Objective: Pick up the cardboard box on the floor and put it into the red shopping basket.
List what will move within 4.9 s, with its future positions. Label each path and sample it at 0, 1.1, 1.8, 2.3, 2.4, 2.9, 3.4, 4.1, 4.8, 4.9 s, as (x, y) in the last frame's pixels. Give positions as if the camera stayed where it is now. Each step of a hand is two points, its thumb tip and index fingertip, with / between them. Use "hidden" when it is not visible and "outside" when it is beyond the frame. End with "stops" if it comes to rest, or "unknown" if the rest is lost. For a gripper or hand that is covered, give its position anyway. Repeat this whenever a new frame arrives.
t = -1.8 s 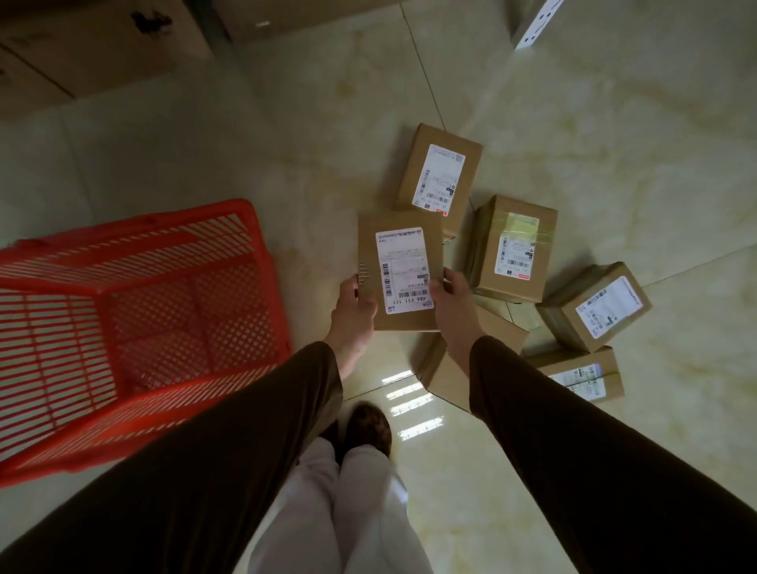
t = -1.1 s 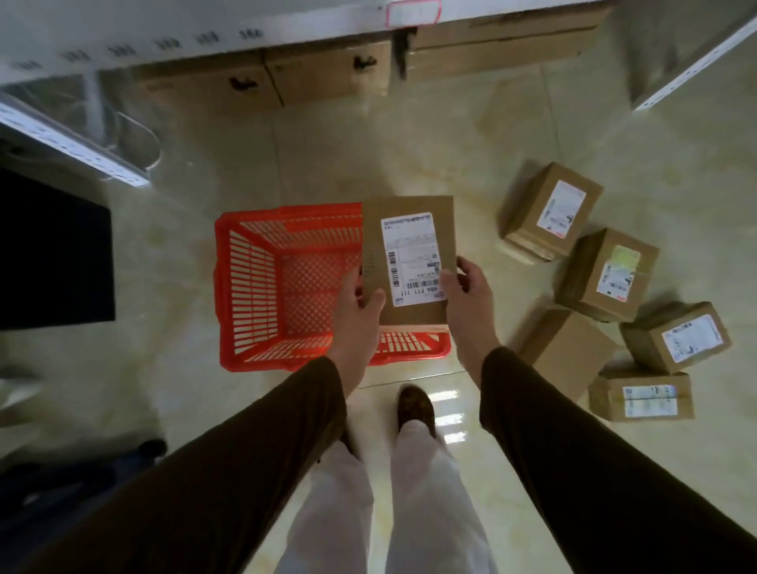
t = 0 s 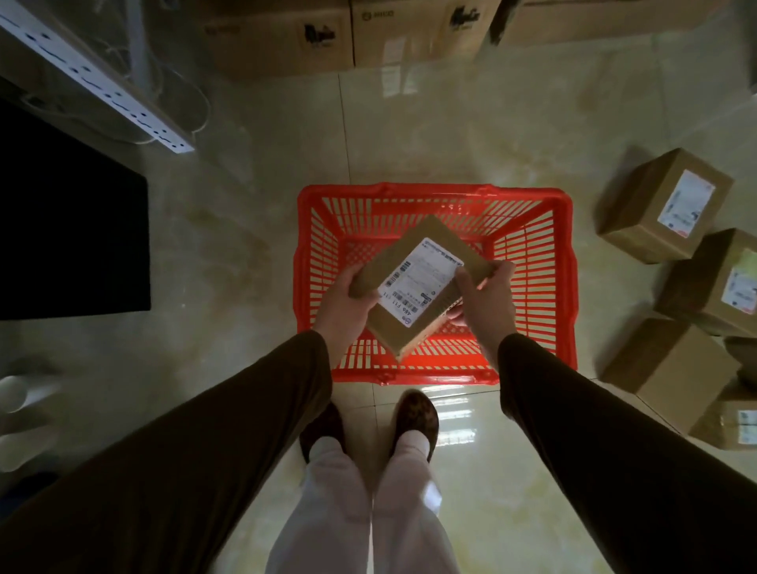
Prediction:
cardboard box with white shipping label: (421, 284) (377, 276) (367, 278) (362, 287) stops
left hand: (376, 288)/(367, 262) (359, 267)/(359, 236) (347, 296)/(341, 249) (347, 311)/(341, 263) (346, 312)/(341, 271) (404, 336)/(388, 299) (571, 405)/(554, 379) (720, 403)/(693, 376) (662, 382)/(629, 364) (658, 380)/(627, 366)
right hand: (461, 271)/(479, 265) (405, 316)/(413, 307) (389, 316)/(398, 299) (393, 322)/(391, 306) (394, 324)/(388, 307) (485, 334)/(482, 310) (671, 425)/(656, 402) outside (736, 377)/(732, 357) (726, 376)/(720, 354)

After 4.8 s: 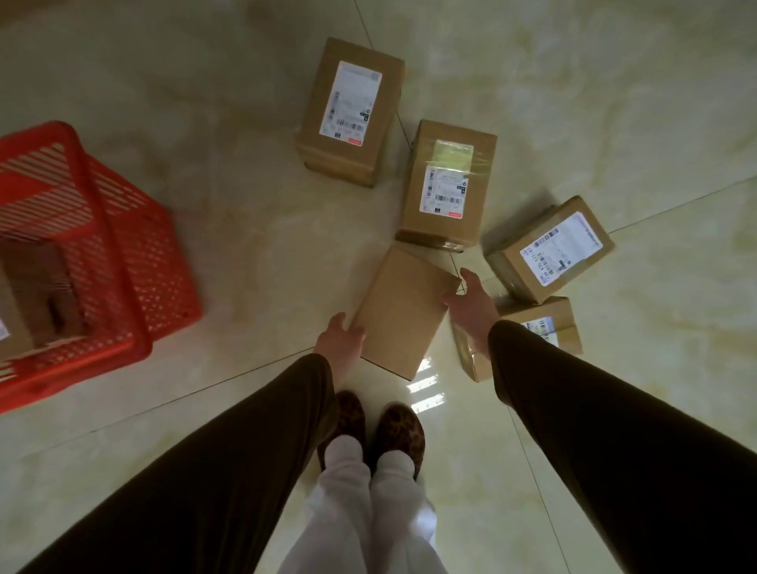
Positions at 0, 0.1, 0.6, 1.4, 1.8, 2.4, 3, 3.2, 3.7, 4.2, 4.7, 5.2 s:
plain brown cardboard box: (403, 311) (404, 312) (385, 290) (0, 293) outside outside outside (11, 278) (55, 279) (62, 281) (54, 277) (54, 277)
left hand: (359, 326)/(342, 312) (361, 324)/(348, 314) (321, 310)/(316, 300) outside outside outside outside outside outside (12, 271)/outside outside outside
right hand: (447, 297)/(460, 273) (443, 298)/(453, 273) (434, 270)/(438, 245) (13, 234)/(68, 199) outside outside outside/(49, 266) (47, 294)/(92, 289) (103, 313)/(126, 301) (109, 316)/(128, 316) (16, 293)/(36, 284) (52, 340)/(139, 299)

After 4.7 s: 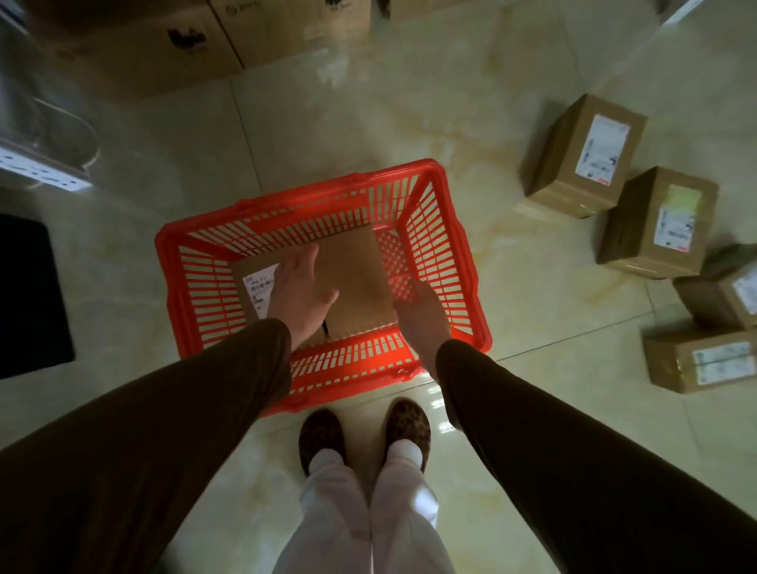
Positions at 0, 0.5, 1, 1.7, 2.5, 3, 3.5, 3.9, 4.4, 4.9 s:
narrow cardboard box with taped-over label: (706, 360) (706, 360) (706, 360) (706, 360) (699, 358) (682, 359) (709, 350) (638, 346) (484, 324) (385, 310)
left hand: (336, 288)/(312, 243) (495, 326)/(470, 270) (688, 369)/(653, 315) outside (719, 361)/(675, 344) (698, 359)/(680, 352) (726, 359)/(715, 342) (653, 377)/(644, 358) (454, 351)/(452, 335) (334, 325)/(323, 317)
right hand: (395, 293)/(393, 286) (578, 335)/(597, 307) outside outside outside outside/(754, 353) outside outside (606, 300)/(592, 286) (460, 280)/(448, 266)

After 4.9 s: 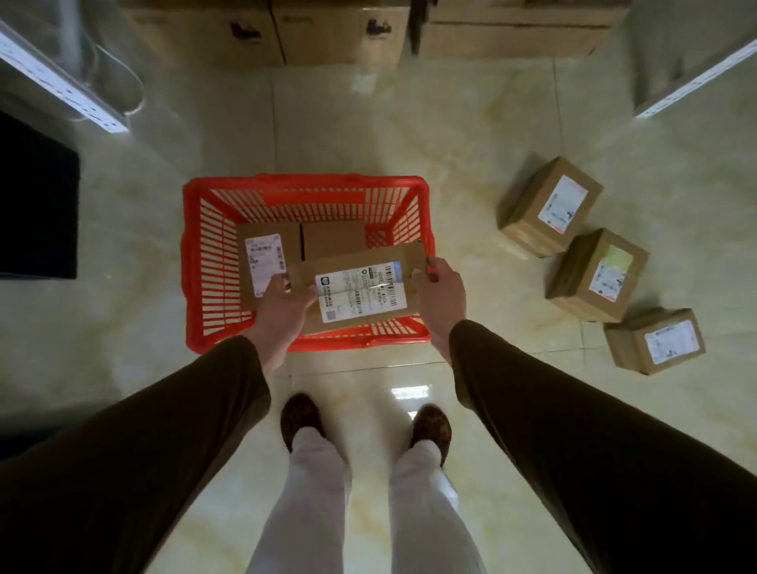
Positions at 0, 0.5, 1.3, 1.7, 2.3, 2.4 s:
narrow cardboard box with taped-over label: (358, 288) (338, 274) (374, 265) stops
left hand: (316, 282)/(309, 276) (298, 243)/(289, 248) (369, 281)/(363, 263) (378, 286)/(370, 255) (372, 295)/(374, 259) (372, 291)/(370, 261)
right hand: (418, 270)/(413, 260) (373, 262)/(385, 244) (383, 252)/(384, 246) (399, 262)/(400, 251) (380, 272)/(394, 258) (385, 270)/(398, 257)

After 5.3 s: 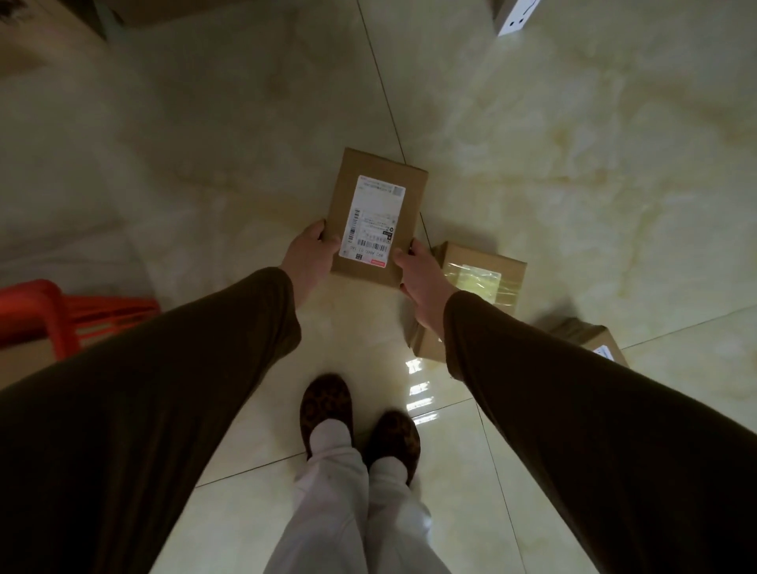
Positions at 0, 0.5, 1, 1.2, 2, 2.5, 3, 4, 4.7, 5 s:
cardboard box with red-marked white label: (375, 218) (343, 225) (162, 322) (44, 400) outside outside outside outside outside outside
left hand: (336, 238)/(342, 228) (281, 272)/(284, 242) (26, 448)/(33, 374) outside outside outside outside outside outside outside
right hand: (392, 255)/(389, 245) (395, 276)/(401, 239) (205, 432)/(217, 369) (68, 531)/(85, 456) outside outside outside outside outside outside

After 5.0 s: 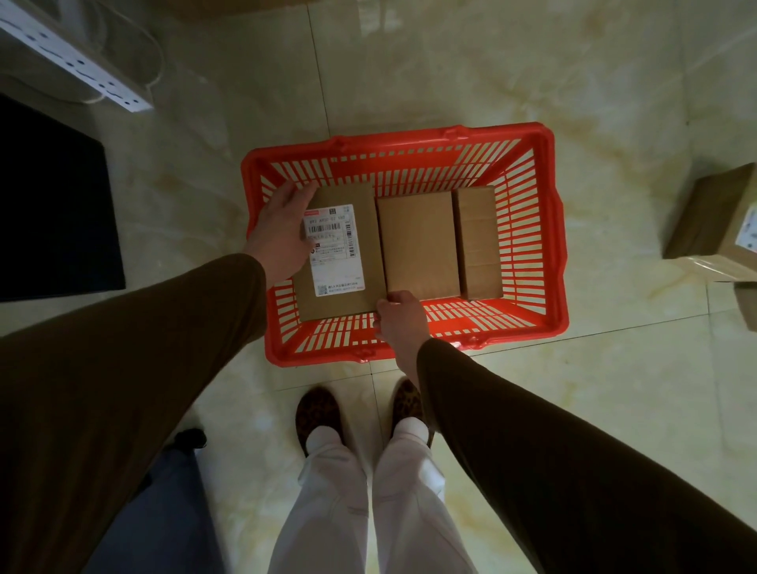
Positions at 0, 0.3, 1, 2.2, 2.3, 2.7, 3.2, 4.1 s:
cardboard box with yellow-taped label: (719, 224) (719, 224) (719, 224) (719, 224) (719, 224) (719, 224) (719, 225) outside
left hand: (311, 240)/(309, 179) (309, 245)/(307, 180) (425, 312)/(410, 245) outside outside outside outside/(734, 207) outside
right hand: (377, 300)/(381, 297) (378, 308)/(378, 302) (544, 341)/(534, 331) outside outside outside outside outside

